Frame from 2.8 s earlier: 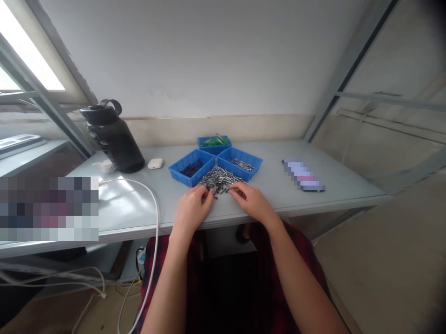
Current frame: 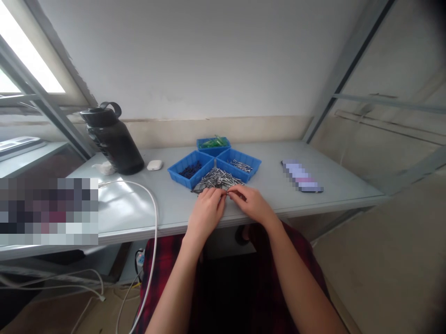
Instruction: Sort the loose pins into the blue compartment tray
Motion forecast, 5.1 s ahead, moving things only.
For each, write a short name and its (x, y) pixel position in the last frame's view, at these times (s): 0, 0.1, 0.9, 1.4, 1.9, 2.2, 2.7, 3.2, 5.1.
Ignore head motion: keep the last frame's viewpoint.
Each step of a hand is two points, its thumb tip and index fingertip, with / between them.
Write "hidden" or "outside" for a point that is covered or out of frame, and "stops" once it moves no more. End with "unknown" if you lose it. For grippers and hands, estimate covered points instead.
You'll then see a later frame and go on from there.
left hand: (224, 197)/(226, 198) (224, 197)/(227, 197) (225, 196)/(227, 198) (225, 196)/(225, 197) (223, 196)/(224, 198) (223, 195)/(225, 196) (222, 195)/(225, 197) (223, 196)/(224, 198) (201, 193)/(199, 193)

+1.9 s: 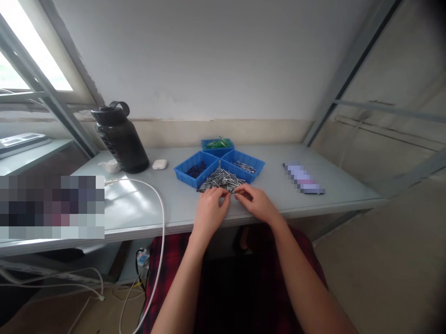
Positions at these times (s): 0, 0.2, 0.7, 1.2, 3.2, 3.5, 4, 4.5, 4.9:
left hand: (229, 196)/(229, 197) (228, 194)/(230, 196) (228, 195)/(230, 196) (228, 196)/(229, 197) (213, 191)/(209, 191) (230, 193)/(229, 189) (230, 196)/(230, 195) stops

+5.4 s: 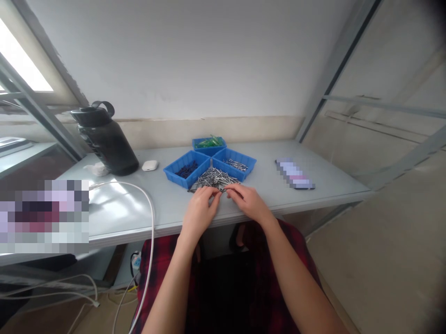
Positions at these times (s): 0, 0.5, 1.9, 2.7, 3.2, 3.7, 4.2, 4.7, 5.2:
small bunch of black pins: (213, 198) (214, 199) (213, 197) (179, 178) hidden hidden hidden hidden hidden
small bunch of black pins: hidden hidden hidden hidden (202, 197) (204, 198) (203, 199) (208, 199) (213, 200)
left hand: (219, 195)/(220, 196) (220, 196)/(220, 197) (220, 195)/(221, 193) (187, 175)/(186, 176) (210, 193)/(209, 191) (210, 197)/(208, 196) (207, 196)/(207, 198) (220, 195)/(222, 197) (220, 195)/(222, 195)

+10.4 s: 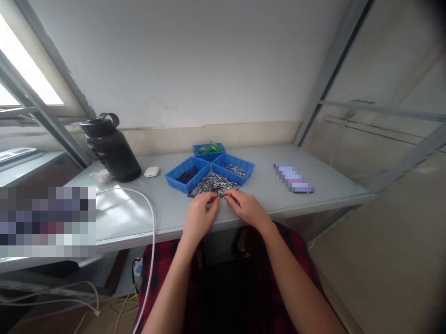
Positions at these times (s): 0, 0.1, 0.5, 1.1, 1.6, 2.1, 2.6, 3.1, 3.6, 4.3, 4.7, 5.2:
small bunch of black pins: (210, 204) (211, 204) (211, 205) (211, 205) (212, 205) (211, 204) (211, 204) (212, 205) (178, 180) hidden hidden hidden
small bunch of black pins: hidden hidden hidden hidden hidden hidden hidden hidden hidden (193, 209) (194, 208) (213, 192)
left hand: (217, 200)/(219, 200) (217, 200)/(219, 199) (218, 200)/(219, 201) (217, 200)/(219, 201) (219, 201)/(220, 202) (218, 202)/(219, 202) (219, 200)/(219, 201) (220, 202)/(221, 203) (184, 175)/(182, 175) (201, 206)/(199, 206) (200, 204)/(201, 202) (222, 192)/(225, 193)

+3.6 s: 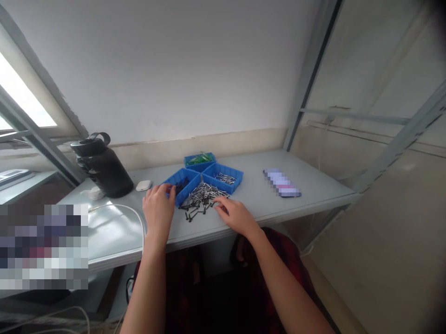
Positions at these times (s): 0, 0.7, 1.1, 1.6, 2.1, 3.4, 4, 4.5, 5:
small bunch of black pins: hidden (185, 221) (185, 220) (202, 203) (197, 209) stops
left hand: (174, 188)/(172, 188) (192, 218)/(191, 217) (191, 215)/(192, 214) (210, 203)/(213, 203) (205, 205)/(209, 206) (209, 207)/(211, 205) (209, 208)/(211, 209) stops

